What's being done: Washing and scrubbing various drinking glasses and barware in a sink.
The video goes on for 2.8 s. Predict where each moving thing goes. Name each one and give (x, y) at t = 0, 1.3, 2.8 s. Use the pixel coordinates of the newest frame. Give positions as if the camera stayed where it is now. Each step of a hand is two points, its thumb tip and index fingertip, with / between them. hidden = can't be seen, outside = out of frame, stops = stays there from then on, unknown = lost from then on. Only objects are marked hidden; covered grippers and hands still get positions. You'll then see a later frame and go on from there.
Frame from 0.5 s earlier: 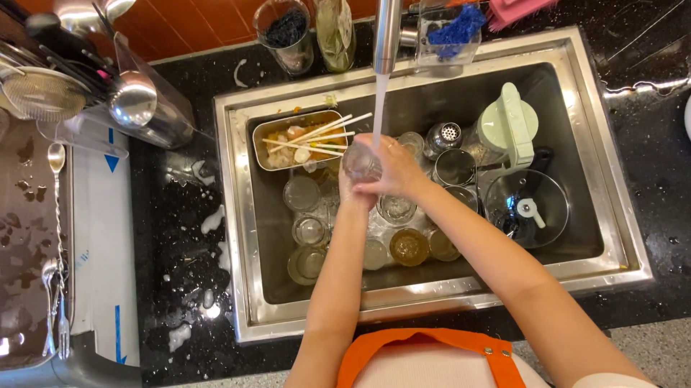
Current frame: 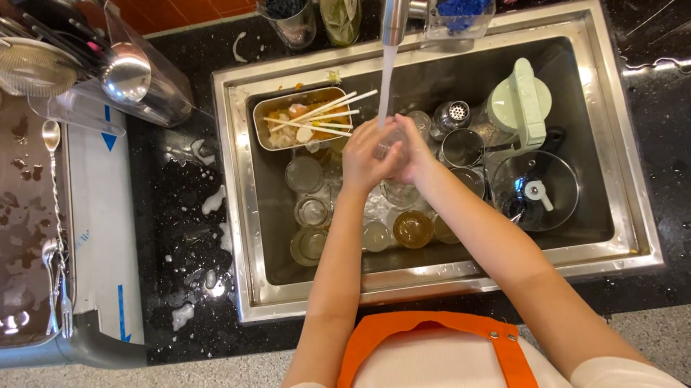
clear drinking glass: (390, 144) (380, 126) (379, 131)
left hand: (396, 141)/(388, 120) (354, 126)/(378, 120) (369, 123)/(369, 125)
right hand: (396, 116)/(376, 134) (380, 128)/(395, 104) (374, 140)/(381, 108)

